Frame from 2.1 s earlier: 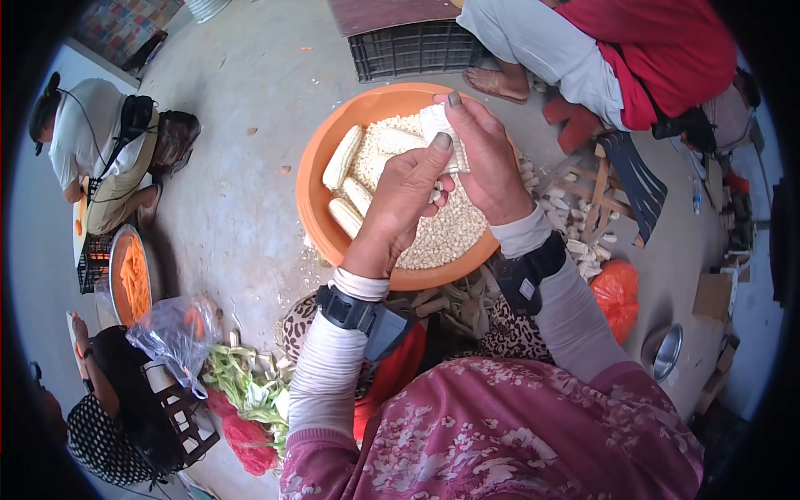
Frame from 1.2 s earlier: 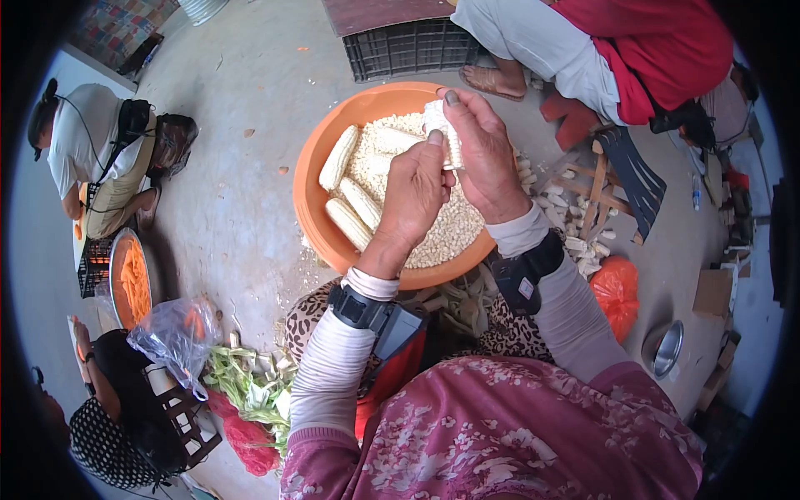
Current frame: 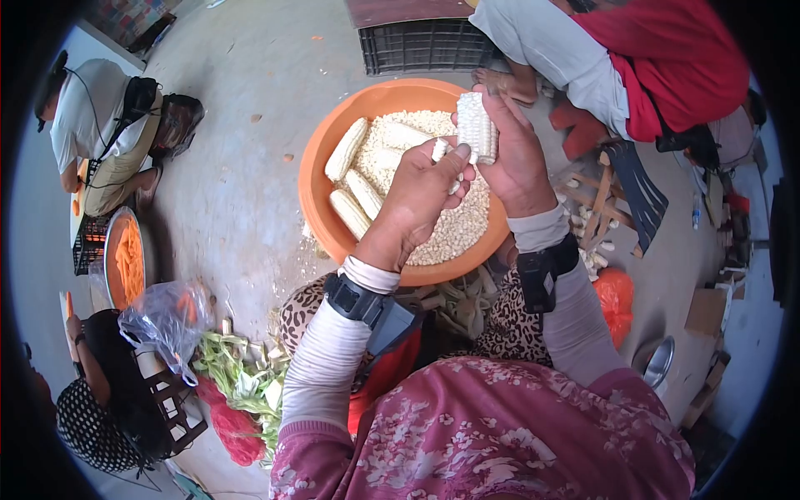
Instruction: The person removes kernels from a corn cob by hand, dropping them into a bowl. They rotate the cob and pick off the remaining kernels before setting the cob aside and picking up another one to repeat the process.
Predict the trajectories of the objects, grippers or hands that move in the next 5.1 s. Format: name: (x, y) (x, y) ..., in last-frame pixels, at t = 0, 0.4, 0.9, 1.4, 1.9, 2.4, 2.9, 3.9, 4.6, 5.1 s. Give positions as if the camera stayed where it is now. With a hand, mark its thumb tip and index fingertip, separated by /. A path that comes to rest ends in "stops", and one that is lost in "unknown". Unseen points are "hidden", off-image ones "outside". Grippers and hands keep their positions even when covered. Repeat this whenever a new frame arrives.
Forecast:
short white corn cob piece: (476, 127) (475, 127) (476, 129) (474, 131) (467, 137) (469, 136) (463, 135) (479, 115) (474, 120) (444, 125)
left hand: (466, 147)/(472, 153) (478, 156)/(470, 147) (476, 165)/(465, 154) (472, 168)/(468, 158) (469, 170)/(462, 163) (431, 145)/(426, 157) (424, 136)/(426, 143) (499, 136)/(485, 157) (464, 134)/(465, 163) (441, 123)/(443, 161)
right hand: (490, 93)/(474, 93) (488, 96)/(478, 89) (488, 96)/(478, 92) (483, 97)/(472, 92) (468, 104)/(461, 97) (475, 102)/(464, 94) (473, 102)/(459, 92) (494, 79)/(471, 83) (474, 79)/(454, 80) (441, 84)/(425, 90)

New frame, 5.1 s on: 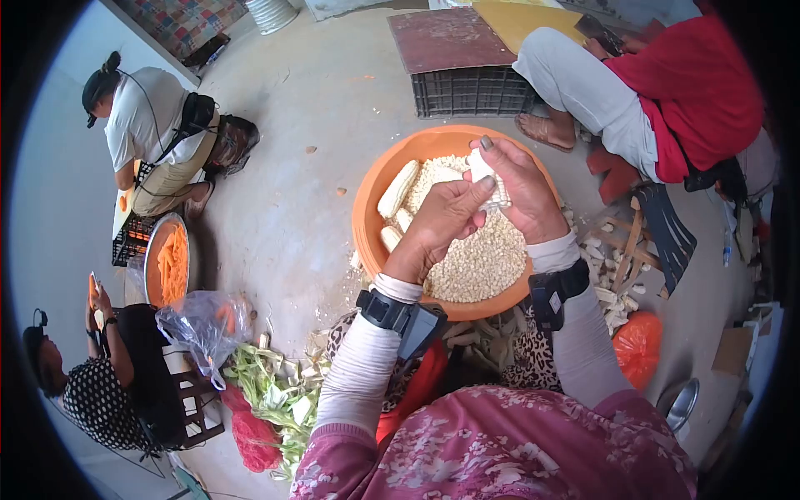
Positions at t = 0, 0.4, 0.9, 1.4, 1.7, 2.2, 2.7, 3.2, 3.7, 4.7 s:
short white corn cob piece: (489, 177) (493, 178) (504, 189) (514, 190) (518, 183) (480, 173) (491, 164) (490, 167) (490, 169) (483, 169)
left hand: (486, 177)/(486, 209) (489, 186)/(492, 214) (507, 173)/(507, 210) (510, 188)/(514, 217) (499, 181)/(508, 208) (463, 156)/(471, 175) (482, 164)/(489, 187) (482, 164)/(486, 184) (448, 144)/(476, 166) (465, 152)/(478, 174)
right hand: (487, 142)/(473, 145) (495, 142)/(477, 145) (506, 152)/(488, 156) (512, 158)/(495, 157) (521, 148)/(497, 149) (501, 148)/(471, 143) (509, 144)/(490, 146) (508, 147)/(487, 151) (508, 147)/(490, 149) (498, 151)/(481, 148)

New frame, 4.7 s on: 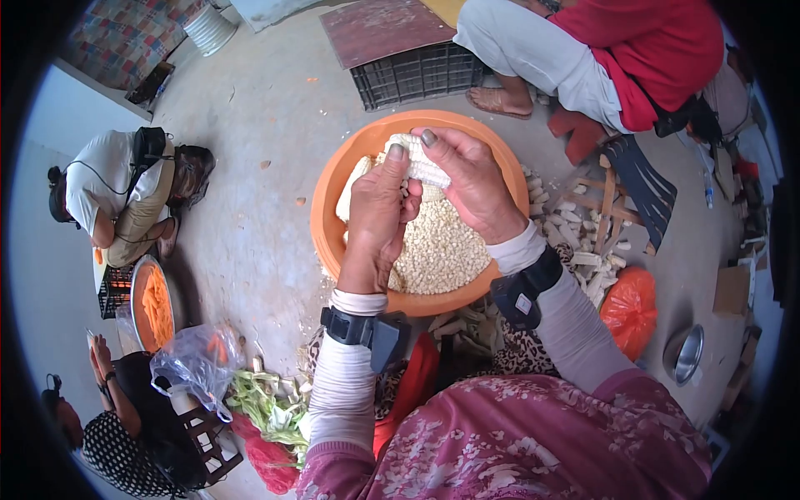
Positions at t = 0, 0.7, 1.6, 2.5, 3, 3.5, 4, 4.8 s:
short white corn cob piece: (419, 160) (422, 160) (415, 165) (423, 157) (427, 161) (424, 156) (400, 159) (398, 171)
left hand: (394, 145)/(415, 166) (379, 143)/(412, 163) (418, 158)/(426, 182) (430, 169)/(437, 177) (380, 156)/(394, 159) (381, 150)/(415, 158) (359, 143)/(401, 146) (364, 149)/(404, 159)
right hand: (431, 137)/(414, 136) (445, 128)/(419, 133) (440, 134)/(413, 139) (455, 123)/(422, 135) (449, 123)/(426, 132) (472, 109)/(432, 124) (436, 134)/(421, 153) (429, 143)/(408, 152)

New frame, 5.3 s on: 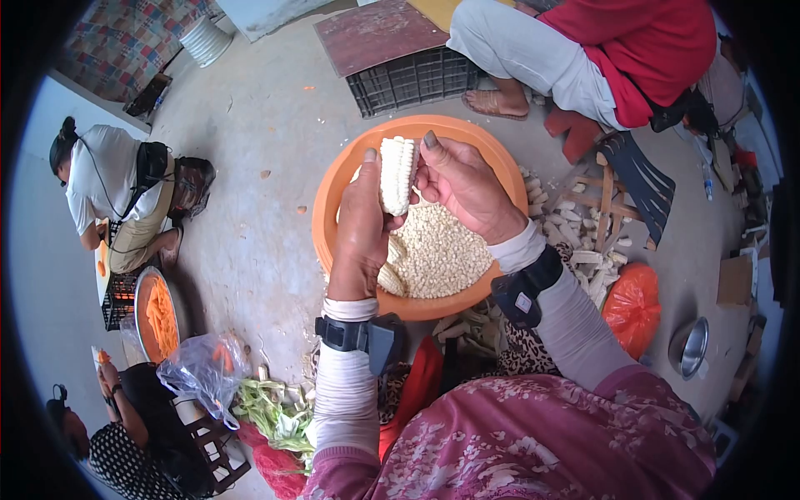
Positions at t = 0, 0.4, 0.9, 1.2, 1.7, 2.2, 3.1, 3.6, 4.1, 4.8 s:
left hand: (369, 152)/(405, 161) (384, 155)/(417, 171) (381, 155)/(415, 175) (375, 154)/(412, 171) (379, 154)/(417, 173) (377, 154)/(413, 175) (375, 153)/(411, 172) (366, 154)/(400, 160) (368, 151)/(403, 156) (374, 154)/(409, 163)
right hand: (431, 135)/(414, 163) (431, 136)/(421, 163) (431, 140)/(414, 159) (432, 141)/(413, 157) (424, 148)/(411, 160) (425, 152)/(405, 153) (421, 162)/(402, 152) (422, 154)/(403, 148) (425, 153)/(413, 153) (413, 156)/(409, 179)

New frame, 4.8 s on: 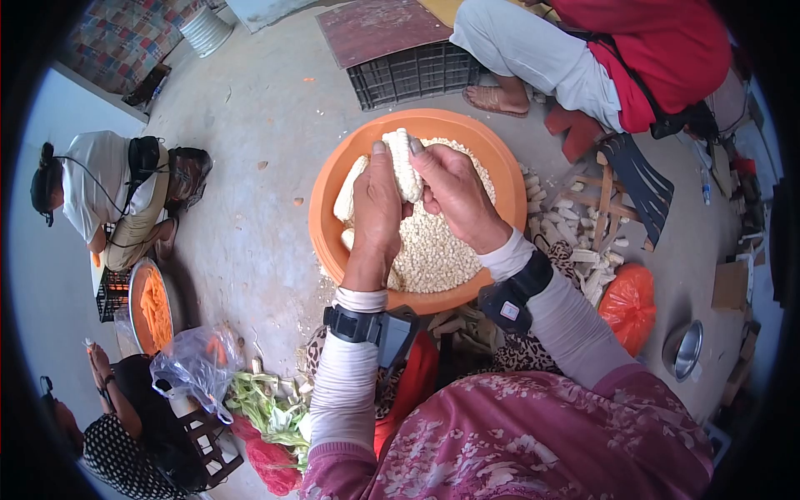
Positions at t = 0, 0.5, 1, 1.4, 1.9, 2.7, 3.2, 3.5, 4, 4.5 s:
short white corn cob piece: (402, 165) (406, 166) (392, 162) (389, 159) (397, 162) (379, 159) (392, 163) (401, 166) (372, 161) (377, 161)
left hand: (376, 145)/(411, 155) (378, 149)/(416, 156) (363, 148)/(402, 155) (357, 139)/(395, 152) (369, 146)/(401, 151) (350, 147)/(385, 151) (363, 152)/(395, 156) (370, 151)/(405, 156) (346, 153)/(377, 151) (349, 156)/(381, 150)
right hand: (417, 148)/(411, 171) (425, 152)/(417, 166) (421, 144)/(407, 160) (410, 154)/(402, 167) (412, 156)/(411, 170) (408, 160)/(407, 169) (408, 158)/(408, 176) (426, 144)/(413, 166) (402, 157)/(402, 171) (401, 167)/(403, 177)

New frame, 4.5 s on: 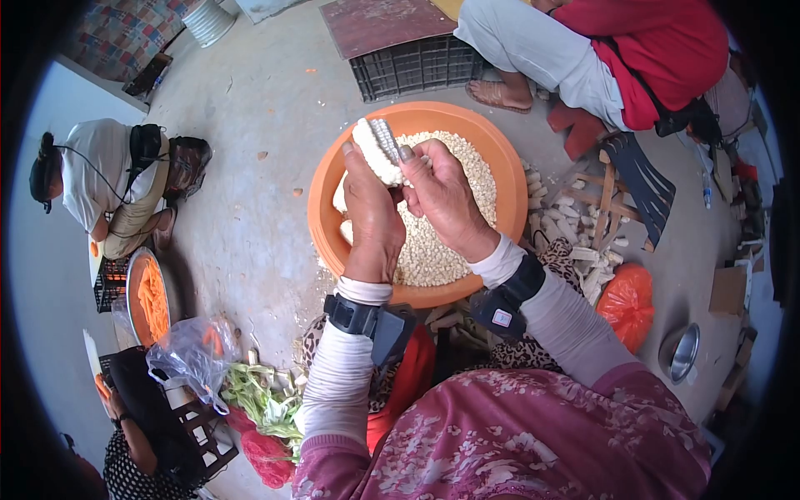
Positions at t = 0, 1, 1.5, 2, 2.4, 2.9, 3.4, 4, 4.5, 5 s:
short white corn cob piece: (379, 151) (372, 157) (368, 158) (368, 158) (362, 155) (375, 157) (373, 153) (401, 156) (435, 154) (455, 150)
left hand: (350, 145)/(383, 140) (353, 152)/(373, 149) (353, 153)/(372, 147) (345, 150)/(368, 149) (349, 149)/(367, 141) (355, 150)/(377, 147) (357, 144)/(379, 142) (373, 138)/(401, 142) (401, 136)/(426, 155) (413, 143)/(436, 186)
right hand: (402, 157)/(405, 168) (390, 173)/(396, 173) (389, 178)/(391, 172) (383, 177)/(394, 176) (390, 170)/(394, 169) (392, 168)/(399, 172) (408, 153)/(400, 164) (427, 128)/(409, 138) (454, 115)/(427, 122) (484, 102)/(443, 113)

